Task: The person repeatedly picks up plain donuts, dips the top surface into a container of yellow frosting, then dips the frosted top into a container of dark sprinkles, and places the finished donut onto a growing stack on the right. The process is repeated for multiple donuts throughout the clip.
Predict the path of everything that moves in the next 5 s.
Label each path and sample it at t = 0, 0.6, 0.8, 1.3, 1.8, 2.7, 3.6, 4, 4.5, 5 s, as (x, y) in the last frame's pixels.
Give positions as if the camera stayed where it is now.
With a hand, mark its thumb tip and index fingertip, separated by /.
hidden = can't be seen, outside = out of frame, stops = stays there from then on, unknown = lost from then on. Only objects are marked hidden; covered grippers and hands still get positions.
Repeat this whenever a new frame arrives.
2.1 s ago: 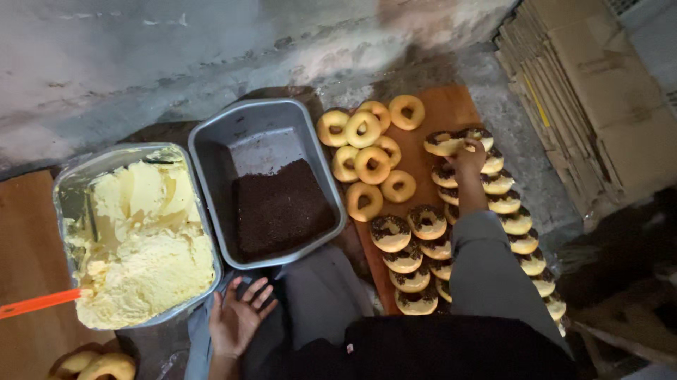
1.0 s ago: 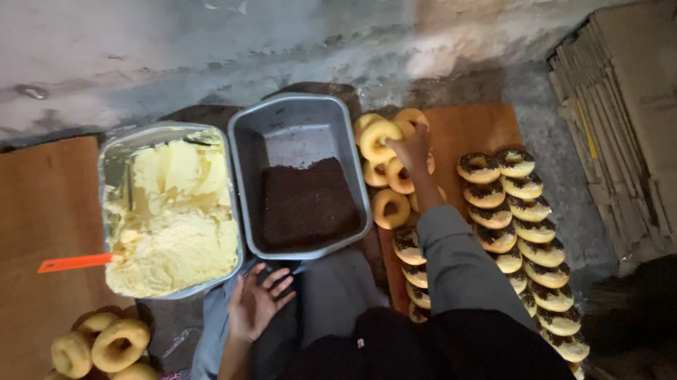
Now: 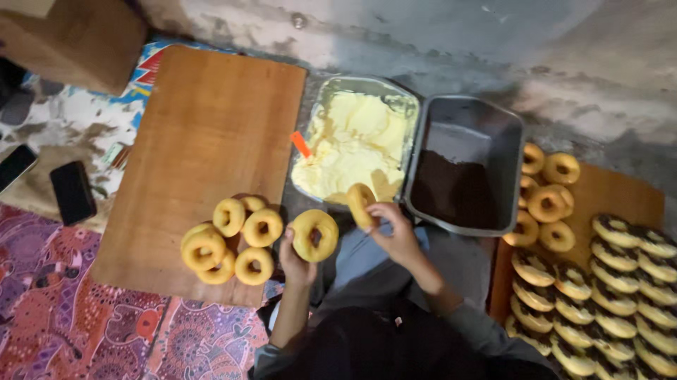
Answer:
ring donut: (362, 207) (300, 217) (332, 179) (337, 175) (325, 218) (382, 200) (430, 191) (496, 213) (669, 218) (670, 219)
ring donut: (314, 235) (297, 226) (306, 223) (311, 222) (315, 223) (358, 225) (381, 250) (374, 246) (378, 245) (391, 243)
left hand: (290, 229)/(304, 218) (278, 217)/(298, 208) (276, 218)/(299, 208) (280, 221)/(306, 210) (298, 209)/(324, 207) (332, 214)/(359, 205) (359, 235)/(379, 236) (352, 234)/(372, 234) (357, 230)/(380, 229) (372, 235)/(391, 233)
right hand: (365, 230)/(367, 215) (315, 231)/(307, 218) (325, 204)/(319, 192) (329, 197)/(323, 185) (340, 238)/(334, 222) (374, 235)/(372, 215) (434, 203)/(431, 191) (526, 221)/(516, 215) outside (666, 217)/outside

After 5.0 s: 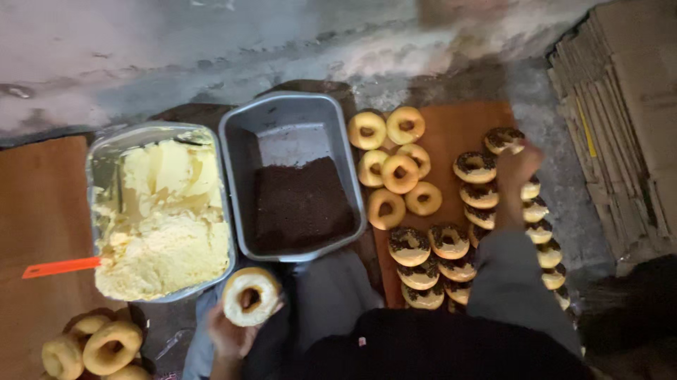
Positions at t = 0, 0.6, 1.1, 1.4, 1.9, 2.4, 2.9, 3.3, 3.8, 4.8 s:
ring donut: (250, 297) (295, 197) (308, 218) (406, 190) (499, 118) (495, 123) stops
ring donut: (400, 173) (400, 173) (400, 173) (400, 173) (400, 173) (400, 173) (386, 193) (369, 216) (192, 315) (119, 293)
ring donut: (405, 125) (405, 125) (405, 125) (405, 125) (405, 125) (405, 125) (407, 129) (344, 207) (214, 287) (150, 316)
left hand: (223, 300)/(247, 285) (225, 297)/(249, 287) (252, 287)/(270, 281) (359, 276)/(359, 273) (385, 267)/(377, 265) (389, 266)/(381, 264) (383, 272)/(375, 271) (321, 258)/(350, 259) (204, 299)/(229, 276) (111, 331)/(138, 304)
right hand: (497, 142)/(508, 137) (294, 210)/(292, 200) (319, 204)/(311, 200) (432, 197)/(428, 185) (515, 120)/(525, 113) (470, 140)/(478, 130) (412, 136)/(420, 125) (365, 202)/(366, 187) (217, 316)/(220, 295) (155, 290)/(136, 282)

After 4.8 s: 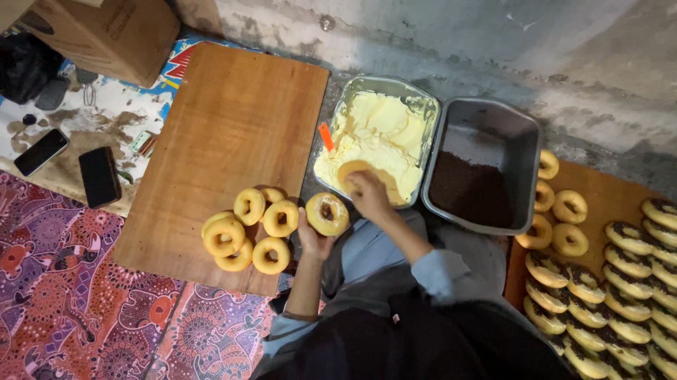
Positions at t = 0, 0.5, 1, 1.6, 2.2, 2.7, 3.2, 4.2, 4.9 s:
ring donut: (357, 177) (384, 221) (387, 211) (342, 186) (397, 203) (451, 192) (589, 230) (631, 220) (631, 220)
ring donut: (327, 214) (367, 217) (371, 207) (319, 219) (370, 215) (411, 251) (397, 247) (432, 269) (446, 198)
left hand: (300, 209)/(325, 201) (351, 204)/(378, 202) (357, 211)/(363, 196) (292, 215)/(316, 202) (349, 205)/(373, 202) (393, 234)/(412, 238) (379, 229)/(400, 233) (428, 240)/(440, 247) (403, 221)/(420, 225)
right hand: (351, 195)/(346, 181) (394, 239)/(388, 218) (381, 221)/(385, 205) (341, 203)/(337, 186) (410, 222)/(405, 201) (456, 201)/(448, 190) (606, 247)/(607, 236) (516, 239)/(495, 233) (442, 202)/(443, 191)

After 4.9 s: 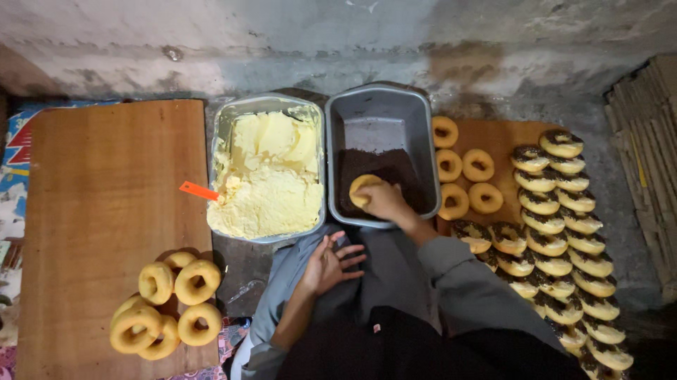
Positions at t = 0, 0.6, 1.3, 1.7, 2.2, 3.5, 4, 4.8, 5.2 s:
ring donut: (367, 191) (488, 167) (526, 137) stops
ring donut: (486, 197) (486, 197) (486, 197) (490, 192) hidden (245, 229) (242, 255) (303, 235) (350, 197)
ring donut: (478, 165) (478, 165) (478, 165) (478, 165) (483, 157) (246, 252) (246, 256) (287, 241) (309, 238)
left hand: (325, 236)/(344, 233) (320, 233)/(343, 229) (326, 226)/(350, 223) (327, 225)/(351, 222) (323, 227)/(348, 224) (216, 259)/(244, 241) (219, 256)/(245, 237) (261, 236)/(288, 227) (282, 232)/(307, 222)
right hand: (363, 197)/(362, 186) (510, 172)/(505, 166) (547, 140)/(554, 144) (489, 202)/(497, 196) (488, 152)/(502, 153) (254, 248)/(242, 235) (264, 265)/(251, 253) (307, 259)/(298, 241) (357, 207)/(353, 191)

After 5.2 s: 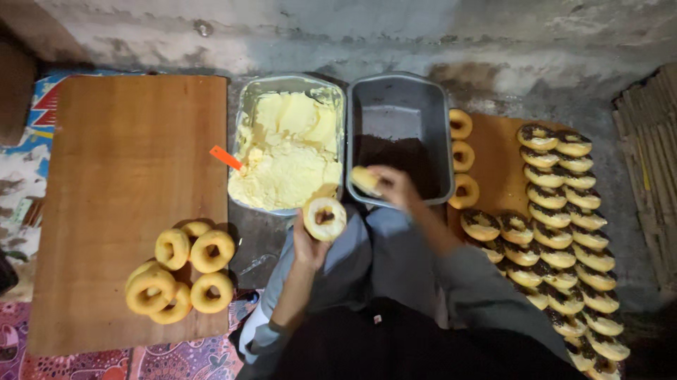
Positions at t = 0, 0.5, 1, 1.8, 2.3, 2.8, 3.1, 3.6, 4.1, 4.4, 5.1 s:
ring donut: (367, 182) (397, 176) (515, 201) (518, 209) stops
ring donut: (325, 218) (342, 235) (340, 227) (385, 224) (383, 179) (505, 189) (516, 185) stops
ring donut: (463, 191) (463, 191) (463, 191) (463, 191) (463, 191) (463, 191) (463, 191) (464, 187) (421, 191) (386, 195) (274, 184)
ring donut: (462, 156) (462, 156) (462, 156) (462, 156) (462, 156) (462, 156) (462, 156) (462, 156) (481, 149) (365, 209) (256, 234)
left hand: (300, 210)/(324, 202) (316, 227)/(339, 227) (314, 216)/(337, 218) (355, 219)/(373, 222) (338, 221)/(355, 219) (337, 216)/(356, 215) (339, 214)/(358, 213) (342, 213)/(362, 212) (343, 216)/(361, 214) (355, 225)/(356, 209) (231, 239)/(246, 223)
right hand: (373, 191)/(370, 176) (405, 178)/(399, 170) (534, 209)/(537, 201) (396, 202)/(385, 201) (386, 185)/(385, 175) (525, 195)/(523, 186) (530, 182)/(533, 184) (465, 172)/(474, 168) (480, 147)/(500, 151) (398, 198)/(401, 183) (273, 203)/(266, 189)

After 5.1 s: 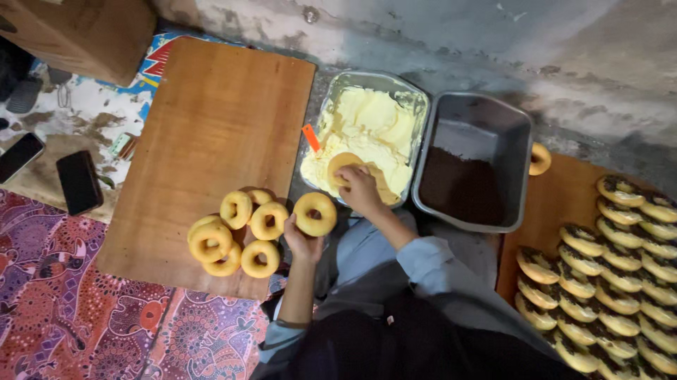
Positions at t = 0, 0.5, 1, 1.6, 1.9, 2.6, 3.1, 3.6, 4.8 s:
ring donut: (346, 171) (357, 176) (355, 182) (377, 185) (393, 206) (442, 194) (515, 231) (542, 244) (551, 248)
ring donut: (314, 214) (321, 208) (328, 214) (349, 214) (352, 216) (401, 247) (394, 240) (401, 240) (495, 220)
left hand: (290, 213)/(307, 202) (297, 209)/(318, 198) (304, 212)/(323, 201) (324, 206)/(348, 198) (328, 204)/(353, 200) (380, 224)/(400, 227) (373, 224)/(391, 227) (382, 220)/(402, 227) (392, 222)/(409, 226)
right hand: (338, 189)/(335, 174) (344, 193)/(342, 178) (345, 195)/(346, 179) (364, 212)/(363, 192) (382, 228)/(380, 211) (436, 198)/(436, 186) (535, 241)/(529, 230) (555, 256)/(562, 253) (521, 225)/(510, 215)

